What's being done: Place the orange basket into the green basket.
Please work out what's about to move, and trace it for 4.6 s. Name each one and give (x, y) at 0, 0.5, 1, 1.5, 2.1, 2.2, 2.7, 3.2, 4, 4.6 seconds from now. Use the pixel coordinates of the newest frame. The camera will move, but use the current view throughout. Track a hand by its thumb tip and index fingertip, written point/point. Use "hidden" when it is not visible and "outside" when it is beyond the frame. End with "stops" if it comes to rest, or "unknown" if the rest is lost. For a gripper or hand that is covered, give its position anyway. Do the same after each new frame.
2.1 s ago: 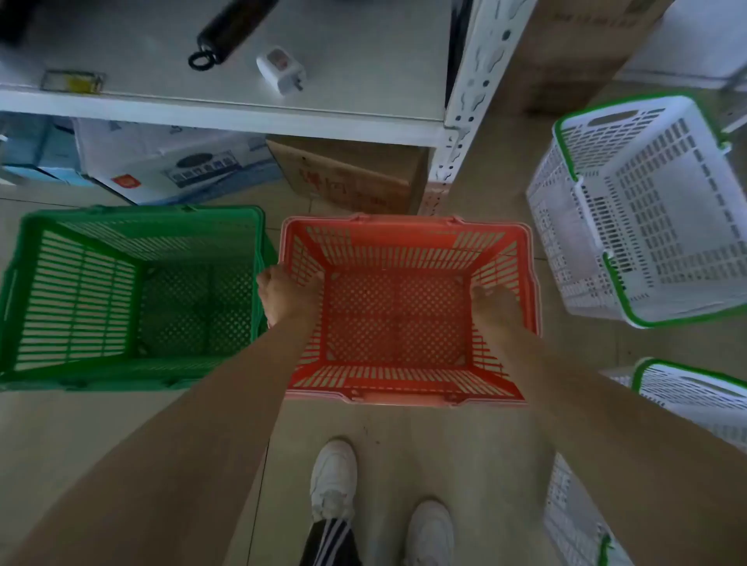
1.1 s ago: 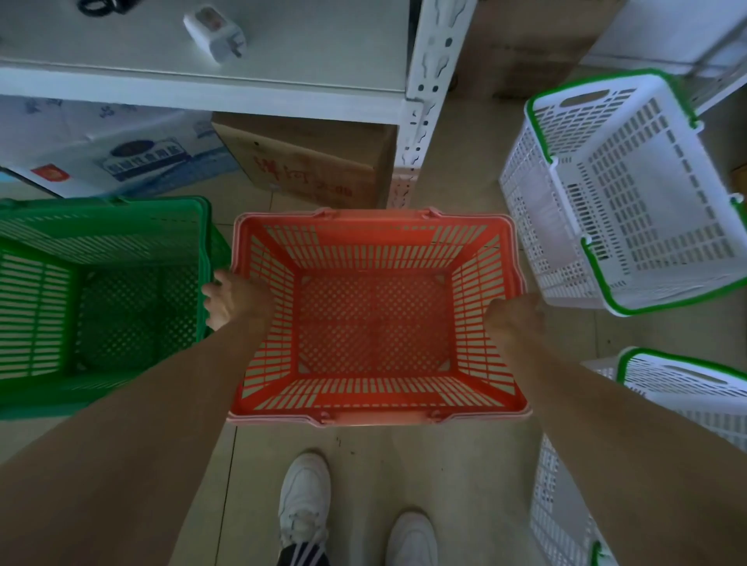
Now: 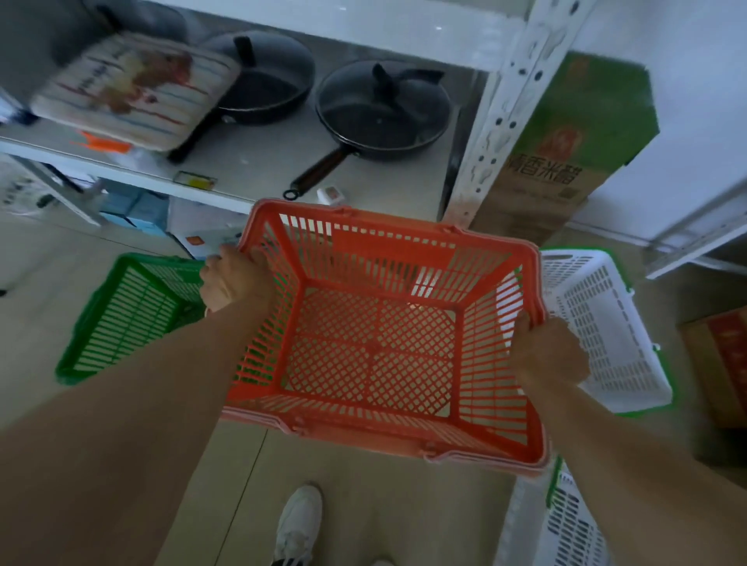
orange plastic basket: (376, 336) (247, 329) (135, 314) (128, 304) (167, 320) (173, 323) (185, 328) (191, 331) (259, 353) (349, 369)
green plastic basket: (134, 315) (134, 315) (134, 315) (134, 315) (134, 315) (134, 315) (134, 315) (208, 341) (265, 357) (350, 372)
left hand: (251, 245)/(226, 253) (84, 241)/(57, 259) outside (7, 242)/outside (73, 275)/(59, 281) (80, 279)/(66, 284) (96, 297)/(89, 289) (95, 307)/(81, 316) (169, 321)/(156, 325) (268, 327)/(255, 328)
right hand: (529, 309)/(555, 332) (398, 277)/(417, 303) (281, 266)/(302, 293) (254, 271)/(276, 291) (270, 300)/(288, 313) (272, 303)/(289, 315) (282, 313)/(293, 314) (284, 318)/(297, 321) (356, 348)/(366, 351) (444, 379)/(459, 382)

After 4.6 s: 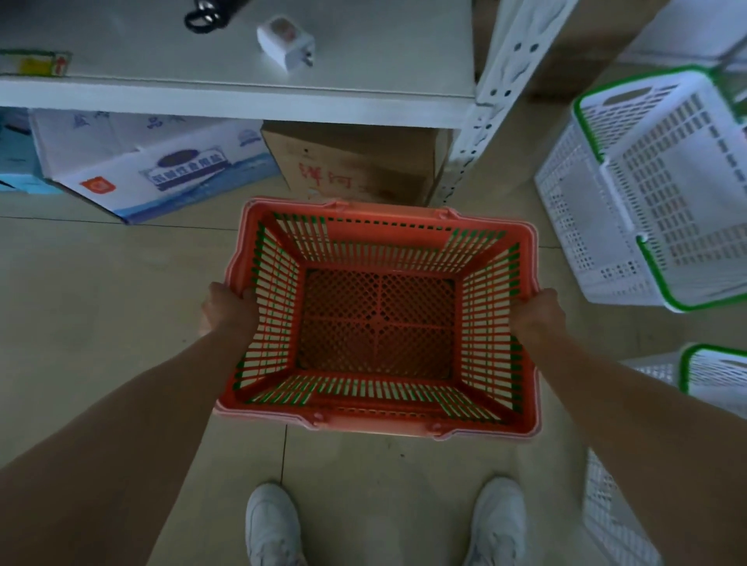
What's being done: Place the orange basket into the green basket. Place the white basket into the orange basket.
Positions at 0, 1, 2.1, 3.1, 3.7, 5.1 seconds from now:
orange plastic basket: (378, 320) (444, 321) stops
green plastic basket: (378, 321) (599, 413) (599, 413) (599, 413) (599, 413) hidden
white basket with green handles: (683, 426) (683, 426) (683, 426) outside outside outside
left hand: (246, 290)/(228, 295) (437, 276)/(424, 246) outside outside outside outside
right hand: (519, 303)/(536, 302) (581, 272)/(586, 259) outside outside outside outside

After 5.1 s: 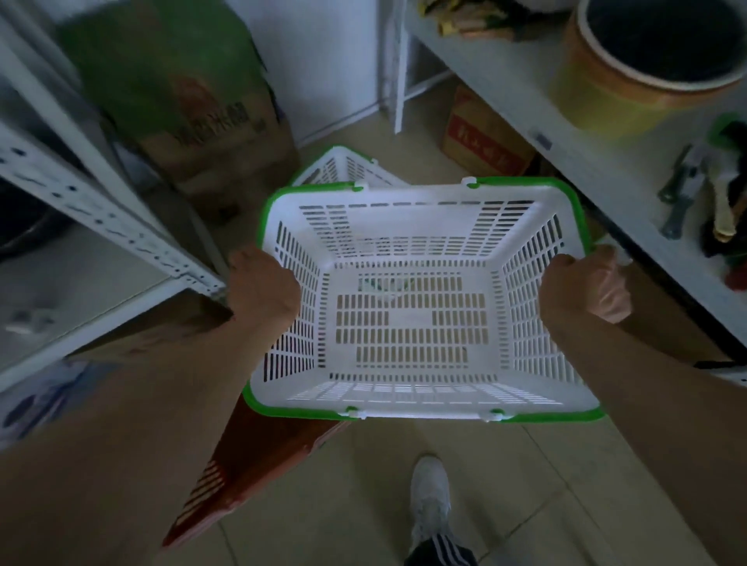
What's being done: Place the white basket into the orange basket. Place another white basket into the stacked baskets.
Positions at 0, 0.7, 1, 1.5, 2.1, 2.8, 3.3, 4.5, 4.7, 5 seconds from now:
white basket with green handles: (414, 306) (252, 379) (249, 402) (264, 403) (273, 401) (247, 404) stops
white basket with green handles: (344, 172) (344, 172) (344, 172) (344, 172) (344, 172) (344, 172) (344, 172) (370, 215) (372, 200) (371, 202)
left hand: (275, 265)/(246, 254) (19, 447)/outside (39, 489)/outside (95, 474)/(72, 475) (133, 461)/(105, 465) (235, 362)/(227, 341) (346, 303)/(353, 301) (333, 185)/(324, 171) (324, 188)/(316, 166) (319, 189)/(299, 167)
right hand: (583, 259)/(594, 262) (333, 284)/(347, 278) (301, 303)/(313, 295) (304, 317)/(317, 318) (308, 332)/(319, 327) (326, 320)/(329, 323) (389, 302)/(387, 307) unknown

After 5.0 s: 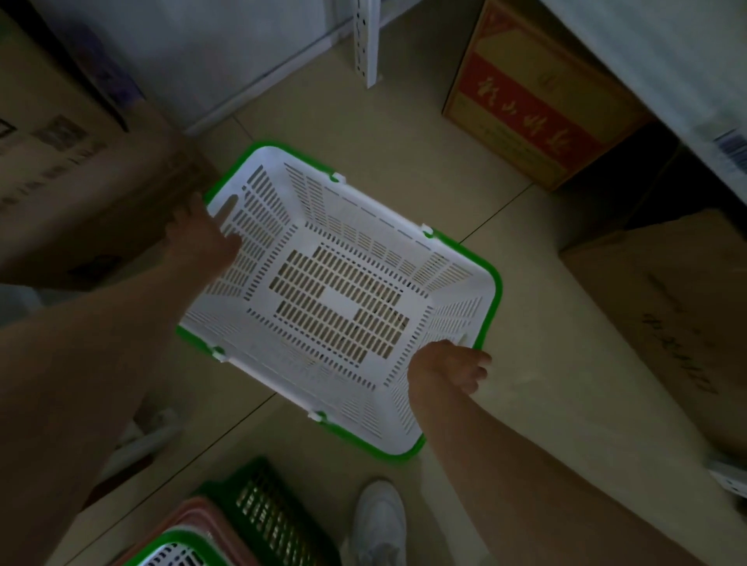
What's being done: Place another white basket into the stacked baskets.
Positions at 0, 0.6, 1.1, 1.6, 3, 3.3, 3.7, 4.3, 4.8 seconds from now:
white basket with green handles: (340, 301) (346, 333) (399, 338) (451, 393) outside outside outside outside outside
left hand: (238, 237)/(190, 197) (206, 289)/(180, 290) (207, 338)/(196, 352) (140, 422)/(150, 444) outside outside outside outside outside
right hand: (457, 355)/(478, 364) (494, 333)/(510, 343) (596, 266)/(613, 278) outside outside outside outside outside outside

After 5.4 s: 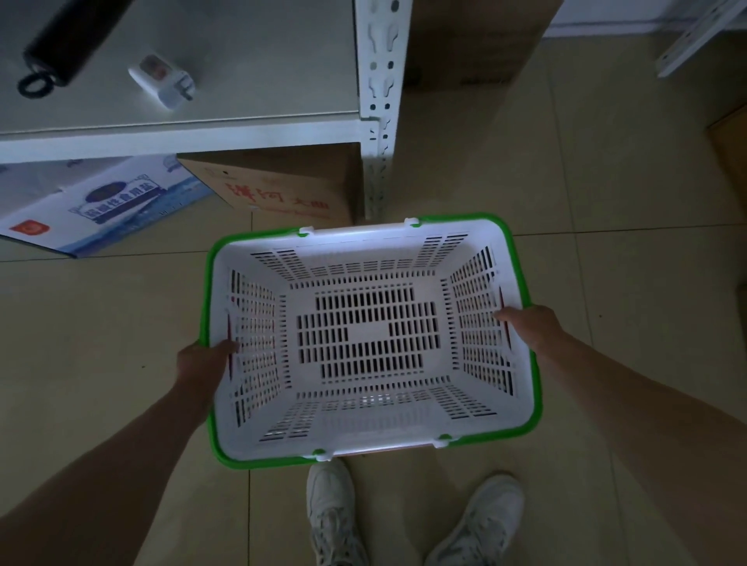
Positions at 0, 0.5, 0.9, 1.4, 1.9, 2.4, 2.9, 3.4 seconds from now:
orange plastic basket: hidden hidden (564, 417) (643, 322) (594, 222) (561, 196) (557, 195) (562, 183)
white basket with green handles: (370, 337) (469, 337) (561, 295) (647, 203) (596, 122) (553, 107) (552, 104) (553, 101)
left hand: (235, 345)/(229, 345) (330, 330)/(326, 329) (410, 273)/(397, 274) (487, 173)/(478, 178) (468, 109)/(449, 121) (441, 105)/(426, 112) (436, 103)/(422, 117) (461, 92)/(421, 93)
right hand: (494, 312)/(509, 318) (611, 319)/(624, 331) (726, 288)/(732, 300) outside (741, 102)/(738, 120) (674, 80)/(675, 100) (671, 81)/(690, 86) (694, 85)/(711, 91)

